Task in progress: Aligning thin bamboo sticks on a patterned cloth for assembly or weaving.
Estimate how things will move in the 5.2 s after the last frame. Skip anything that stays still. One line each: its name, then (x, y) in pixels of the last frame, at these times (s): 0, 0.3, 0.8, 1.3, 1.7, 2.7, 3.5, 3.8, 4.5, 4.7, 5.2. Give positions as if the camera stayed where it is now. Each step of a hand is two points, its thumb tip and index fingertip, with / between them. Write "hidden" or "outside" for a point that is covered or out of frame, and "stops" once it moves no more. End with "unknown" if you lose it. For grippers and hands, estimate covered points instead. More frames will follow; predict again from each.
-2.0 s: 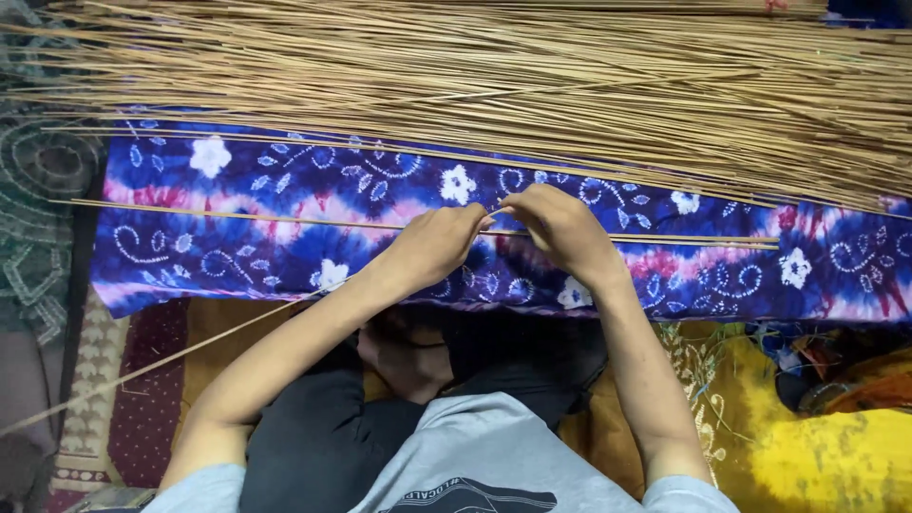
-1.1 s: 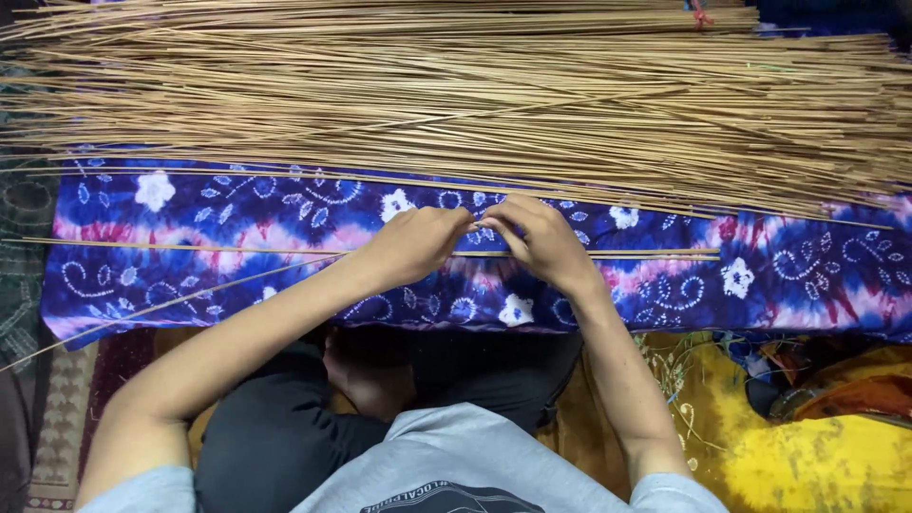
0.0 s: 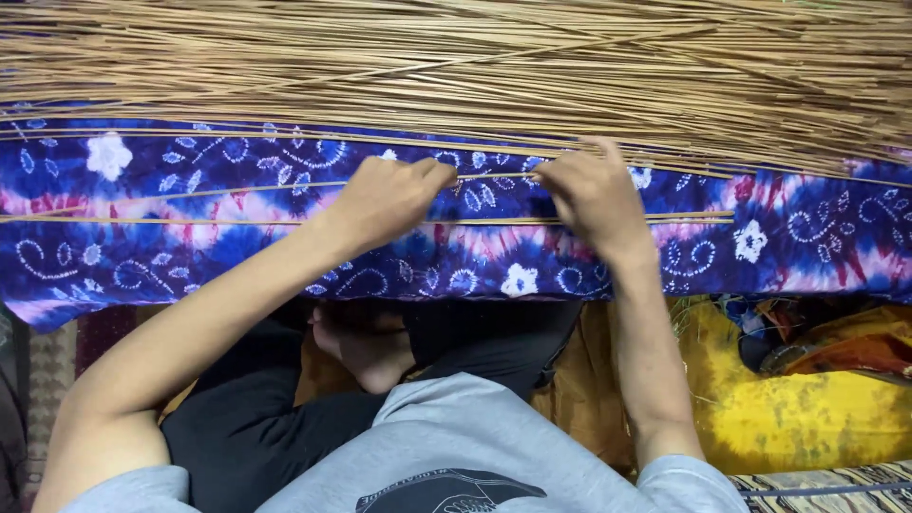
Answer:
thin bamboo stick: (256, 188) (295, 194) (327, 176) (327, 184) (321, 182) (308, 212) (290, 214) (281, 205) (275, 207) (268, 213) (279, 202)
left hand: (437, 178)/(445, 178) (440, 186)/(452, 184) (433, 178)/(447, 181) (432, 181)/(439, 185) (430, 179)/(446, 179) (421, 209)/(443, 196) (451, 197)/(459, 201) (454, 195)/(460, 193) (471, 205)/(484, 206) (441, 206)/(460, 206) (460, 201)/(463, 207)
right hand: (543, 184)/(535, 176) (536, 188)/(524, 188) (525, 187)/(511, 182) (499, 184)/(491, 179) (502, 186)/(491, 180) (503, 192)/(496, 186) (536, 190)/(536, 188) (531, 181)/(531, 183) (500, 200)/(495, 201) (569, 170)/(565, 180) (513, 194)/(507, 186)

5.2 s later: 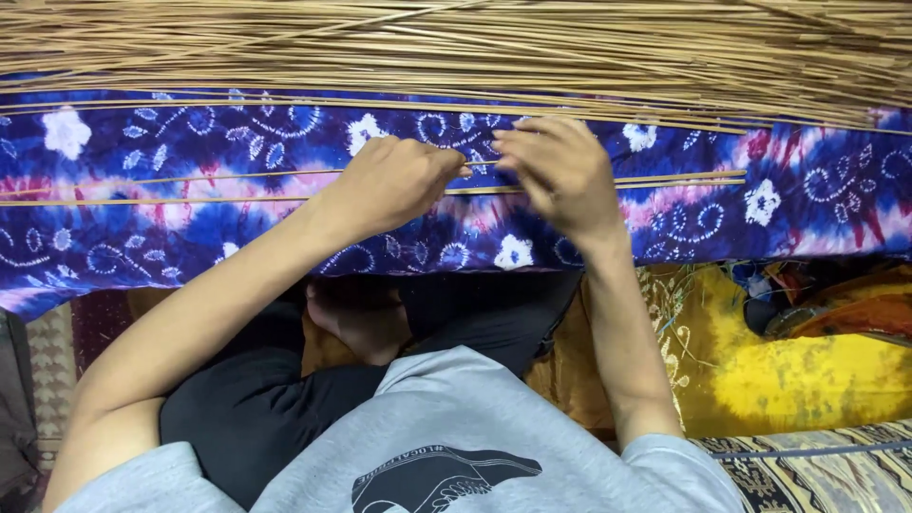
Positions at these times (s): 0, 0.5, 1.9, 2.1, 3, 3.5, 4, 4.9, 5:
thin bamboo stick: (249, 175) (250, 168) (188, 188) (212, 174) (350, 157) (397, 153) (456, 141) (491, 153) (513, 145)
left hand: (448, 167)/(452, 174) (431, 160)/(434, 162) (404, 193)/(410, 193) (388, 194)/(391, 195) (403, 172)/(415, 173) (419, 157)/(428, 164) (398, 148)/(405, 146) (406, 157)/(421, 154) (378, 144)/(391, 142)
right hand: (505, 158)/(498, 150) (525, 153)/(502, 148) (414, 192)/(417, 195) (421, 194)/(422, 198) (451, 168)/(446, 165) (460, 152)/(456, 155) (465, 141)/(464, 146) (447, 155)/(443, 157) (473, 145)/(466, 146)

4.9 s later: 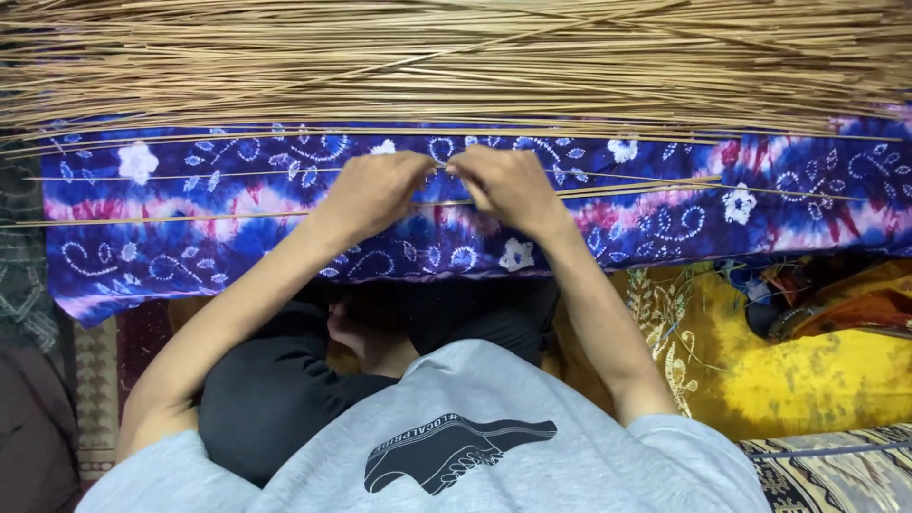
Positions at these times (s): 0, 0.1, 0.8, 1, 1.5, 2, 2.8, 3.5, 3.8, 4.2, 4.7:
thin bamboo stick: (492, 167) (511, 159) (534, 178) (544, 181) (559, 164) (545, 154) (543, 144) (536, 154) (530, 164) (524, 163) (510, 167)
left hand: (419, 172)/(433, 169) (396, 161)/(407, 160) (396, 172)/(399, 173) (396, 164)/(395, 167) (376, 162)/(391, 161) (369, 150)/(372, 159) (360, 154)/(365, 158) (335, 169)/(339, 176) (316, 158)/(315, 146) (345, 164)/(348, 157) (348, 177)/(342, 161)
right hand: (454, 170)/(451, 172) (476, 161)/(471, 162) (457, 163)/(443, 160) (457, 164)/(445, 159) (458, 158)/(449, 157) (433, 147)/(420, 148) (416, 150)/(409, 155) (393, 156)/(392, 165) (384, 160)/(384, 169) (380, 159)/(373, 165) (395, 165)/(388, 168)

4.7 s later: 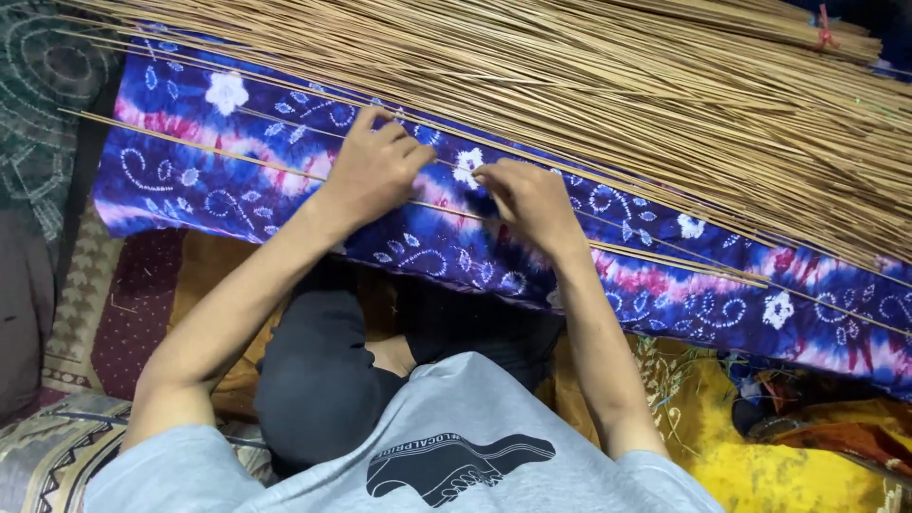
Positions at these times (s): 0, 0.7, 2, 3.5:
thin bamboo stick: (591, 215) (604, 225) (490, 175) (395, 171)
left hand: (429, 175)/(429, 159) (456, 176)/(467, 172) (442, 174)/(449, 176) (493, 194)/(496, 190)
right hand: (483, 179)/(474, 180) (490, 181)/(483, 179) (520, 182)/(516, 181) (519, 197)/(518, 191)

